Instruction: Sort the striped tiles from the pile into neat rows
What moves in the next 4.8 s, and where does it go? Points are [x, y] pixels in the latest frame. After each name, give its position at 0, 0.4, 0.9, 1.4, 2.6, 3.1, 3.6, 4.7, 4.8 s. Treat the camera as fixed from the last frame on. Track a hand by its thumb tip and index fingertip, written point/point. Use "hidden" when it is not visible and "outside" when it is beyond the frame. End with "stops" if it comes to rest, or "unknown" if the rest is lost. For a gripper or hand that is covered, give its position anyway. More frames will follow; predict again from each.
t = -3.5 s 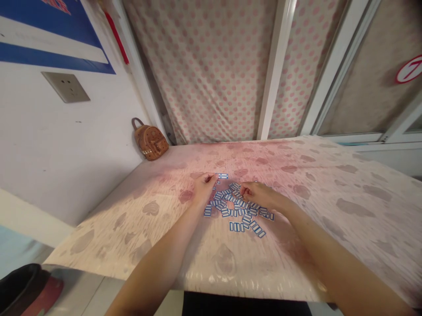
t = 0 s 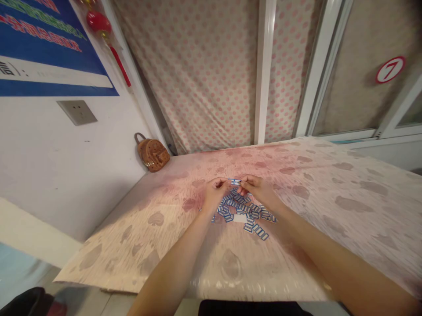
small bunch of blue striped tiles: hidden hidden hidden hidden [212, 183] [204, 183] hidden [196, 190] [196, 190]
left hand: [231, 181]/[232, 183] [233, 181]/[232, 184] [233, 182]/[232, 185] [232, 183]/[230, 185] [213, 186]/[212, 188] [207, 185]/[206, 186] [213, 193]/[210, 188] [229, 188]/[226, 187] [233, 189]/[229, 190]

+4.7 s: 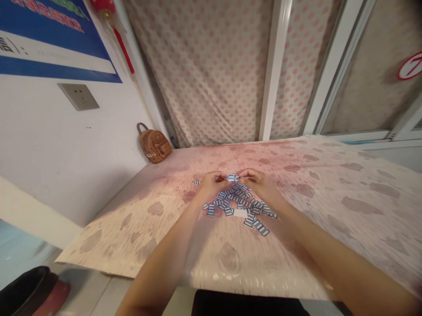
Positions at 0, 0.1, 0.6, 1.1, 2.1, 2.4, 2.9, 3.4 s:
right hand: [239, 178]/[240, 179] [239, 179]/[240, 181] [241, 178]/[242, 180] [242, 177]/[244, 180] [242, 177]/[244, 180] [241, 178]/[241, 173] [239, 180]/[232, 171] [239, 178]/[237, 179]

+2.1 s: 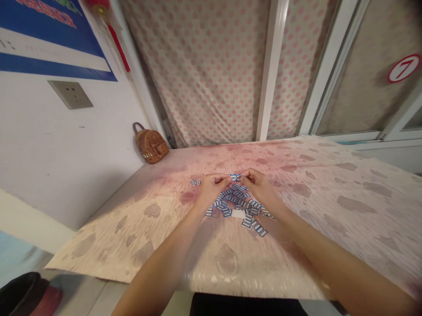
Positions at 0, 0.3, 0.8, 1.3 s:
right hand: [240, 177]/[241, 181] [239, 179]/[239, 173] [237, 181]/[230, 172] [237, 179]/[235, 179]

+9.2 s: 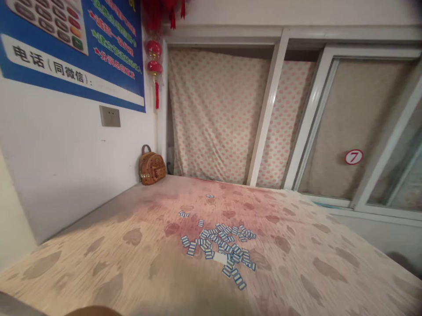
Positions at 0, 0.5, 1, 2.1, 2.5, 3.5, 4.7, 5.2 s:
stack of blue striped tiles: hidden hidden hidden hidden [220, 222] [238, 211] [229, 215] [227, 216]

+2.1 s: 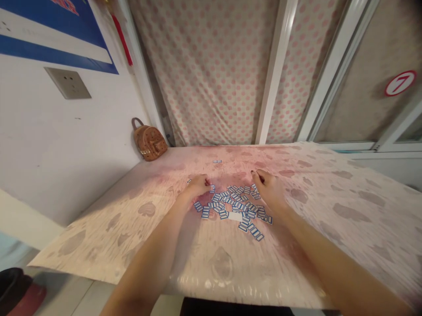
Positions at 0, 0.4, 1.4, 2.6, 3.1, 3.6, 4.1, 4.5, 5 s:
stack of blue striped tiles: hidden [232, 185] [251, 172] [241, 177] stops
left hand: [210, 188]/[210, 186] [233, 185]/[230, 184] [234, 191]/[232, 188] [236, 180]/[236, 181] [238, 181]/[237, 183] [241, 182]/[239, 183] [239, 179]/[238, 181] stops
right hand: [254, 173]/[260, 185] [239, 185]/[235, 183] [255, 173]/[256, 175] [246, 177]/[250, 180] [244, 180]/[246, 183] [246, 177]/[246, 180] [245, 178]/[246, 180] [248, 173]/[246, 180] [247, 174]/[246, 182]

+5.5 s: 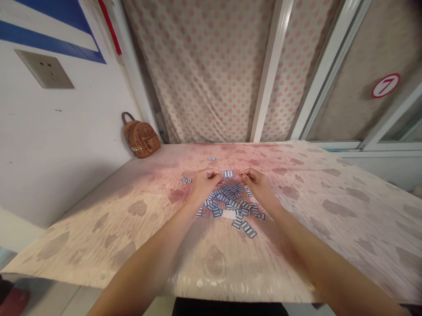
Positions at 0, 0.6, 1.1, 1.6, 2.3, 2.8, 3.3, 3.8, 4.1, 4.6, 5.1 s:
stack of blue striped tiles: [228, 174] [223, 174] [224, 175] [230, 176] [232, 177] [231, 177] [231, 177] [221, 171] [222, 172] [225, 175] [219, 170]
blue striped tile: hidden hidden hidden hidden hidden hidden hidden hidden [235, 186] [236, 175] [241, 181]
left hand: [225, 174]/[224, 177] [221, 175]/[221, 177] [222, 176]/[221, 178] [225, 177]/[226, 178] [229, 178]/[230, 180] [229, 178]/[229, 180] [229, 177]/[228, 179] [217, 172]/[219, 174] [218, 174]/[219, 175] [222, 176]/[223, 176] [216, 171]/[217, 172]
right hand: [242, 176]/[240, 179] [242, 189]/[241, 183] [244, 183]/[243, 185] [237, 178]/[240, 182] [238, 180]/[240, 184] [236, 180]/[237, 174] [235, 181]/[230, 172] [234, 189]/[236, 185] [238, 187]/[237, 185] [240, 174]/[243, 176] [246, 180]/[245, 178]

